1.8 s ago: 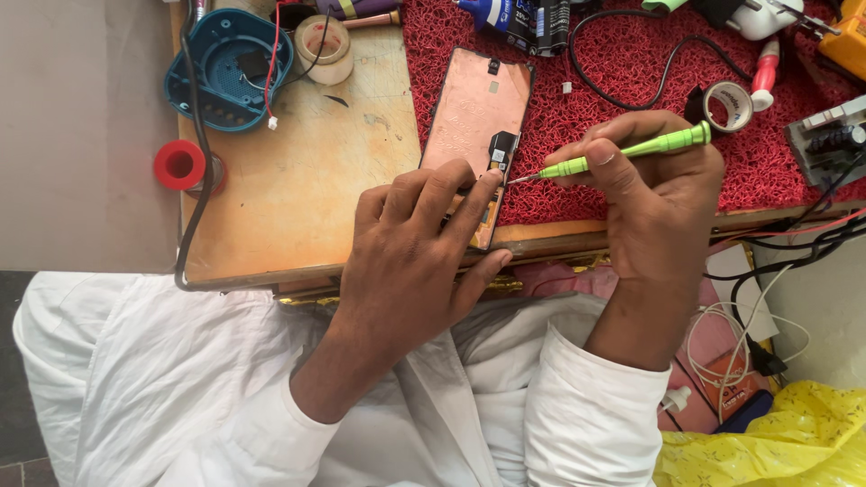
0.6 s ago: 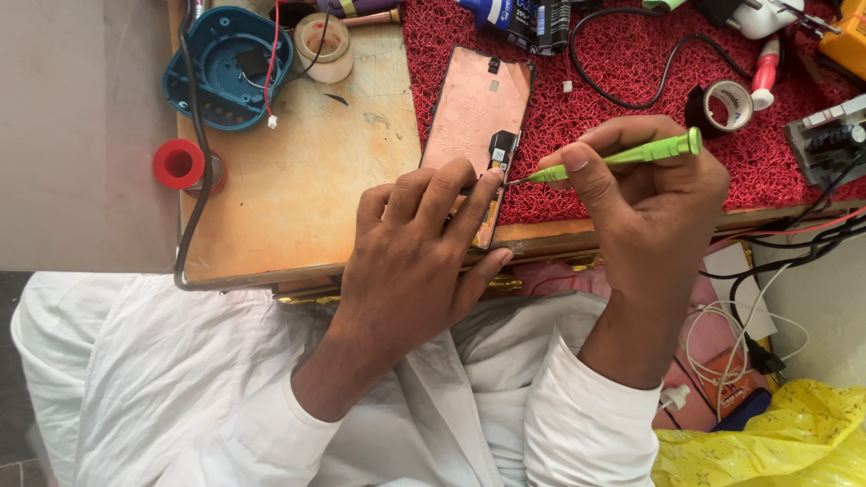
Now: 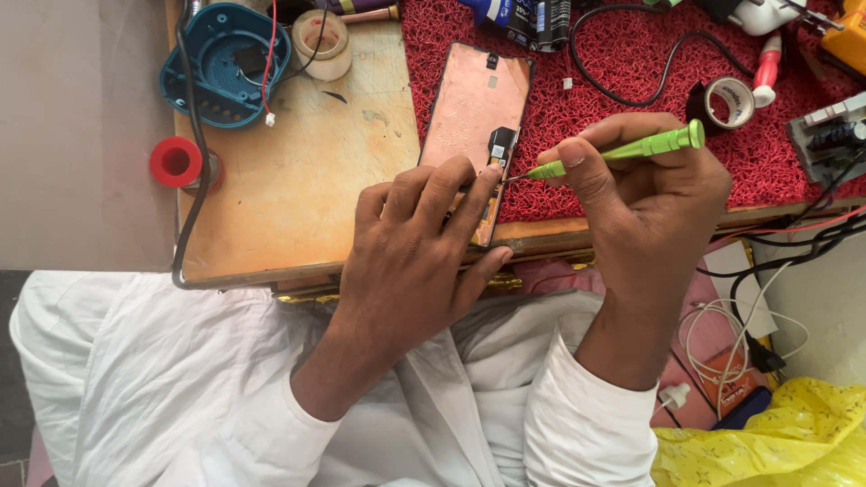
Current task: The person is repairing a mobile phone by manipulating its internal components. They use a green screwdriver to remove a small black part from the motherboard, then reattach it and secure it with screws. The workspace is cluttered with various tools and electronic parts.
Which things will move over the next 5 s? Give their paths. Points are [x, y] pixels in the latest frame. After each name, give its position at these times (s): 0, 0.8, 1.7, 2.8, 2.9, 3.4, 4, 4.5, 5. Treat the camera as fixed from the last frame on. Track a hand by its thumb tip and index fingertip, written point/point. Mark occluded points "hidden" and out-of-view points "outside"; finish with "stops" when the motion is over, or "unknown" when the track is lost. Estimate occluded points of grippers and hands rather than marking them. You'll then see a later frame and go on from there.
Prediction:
green precision screwdriver: [614, 154] [617, 154] [611, 151] [584, 157] [583, 161] [580, 172] [569, 182] [563, 181] [585, 151]
copper-backed phone display panel: [474, 142] [474, 142] [478, 141] [478, 140] [480, 139] [477, 142] [469, 142] [457, 140] [439, 142]
small black phone component: hidden [483, 172] [483, 172] [483, 172] [483, 172] [483, 172] [471, 178] [459, 178] [436, 161]
left hand: [506, 258]/[491, 167] [506, 255]/[492, 169] [497, 255]/[483, 173] [492, 252]/[486, 178] [492, 253]/[488, 177] [489, 235]/[469, 163] [479, 218]/[456, 140] [452, 190]/[439, 140] [425, 173]/[412, 134]
right hand: [568, 144]/[588, 146] [571, 141]/[590, 143] [569, 144]/[585, 143] [539, 156]/[548, 148] [539, 161]/[548, 149] [533, 194]/[544, 170] [529, 197]/[543, 178] [525, 199]/[537, 182] [548, 157]/[563, 139]

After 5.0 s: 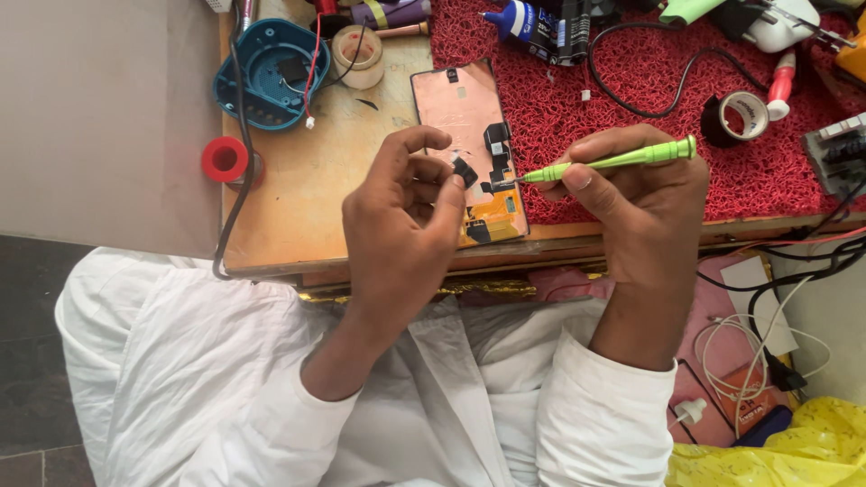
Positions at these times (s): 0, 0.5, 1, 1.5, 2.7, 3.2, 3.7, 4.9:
green precision screwdriver: [606, 164] [627, 148] [627, 146] [564, 196] [560, 196] [555, 198] [525, 204] [559, 195]
small black phone component: [464, 172] [451, 166] [450, 162] [450, 161] [442, 152] [441, 150] [421, 143] [434, 145]
left hand: [454, 181]/[444, 145] [432, 167]/[449, 149] [441, 182]/[448, 146] [443, 183]/[447, 145] [431, 171]/[438, 137] [434, 171]/[436, 134] [412, 159]/[420, 127] [429, 167]/[431, 128]
right hand: [571, 169]/[586, 153] [612, 139]/[609, 144] [611, 138]/[610, 141] [539, 202]/[548, 185] [530, 201]/[542, 183] [528, 202]/[538, 188] [503, 203]/[509, 190] [530, 195]/[544, 178]

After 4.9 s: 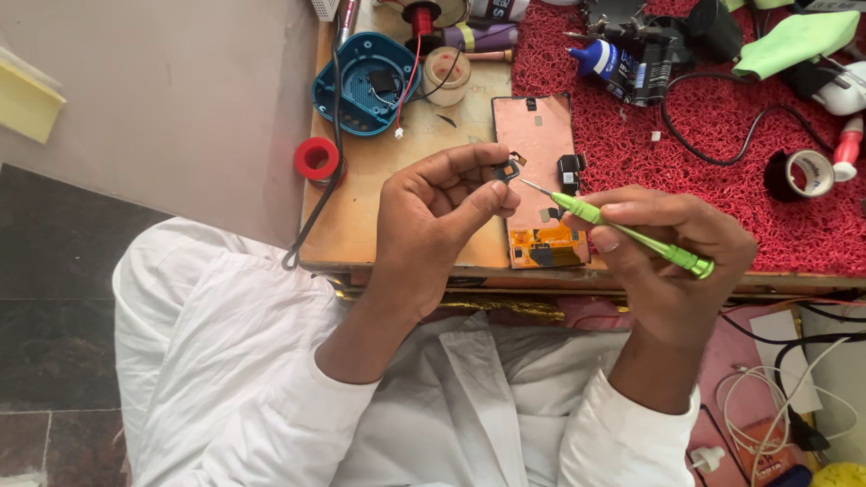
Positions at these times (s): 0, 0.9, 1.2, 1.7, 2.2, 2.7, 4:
green precision screwdriver: [625, 231] [668, 287] [709, 139] [781, 95] [671, 92] [687, 94] [687, 94]
small black phone component: [507, 170] [517, 142] [520, 132] [501, 102] [507, 127] [517, 139] [497, 132]
left hand: [503, 190]/[506, 155] [518, 264]/[518, 258] [522, 145]/[528, 128] [503, 117]/[514, 88] [503, 145]/[526, 117] [502, 152]/[517, 133] [487, 143]/[484, 111]
right hand: [598, 228]/[613, 214] [653, 283]/[658, 265] [697, 137]/[710, 119] [755, 92]/[769, 73] [653, 94]/[660, 73] [550, 142]/[568, 112] [513, 143]/[523, 116]

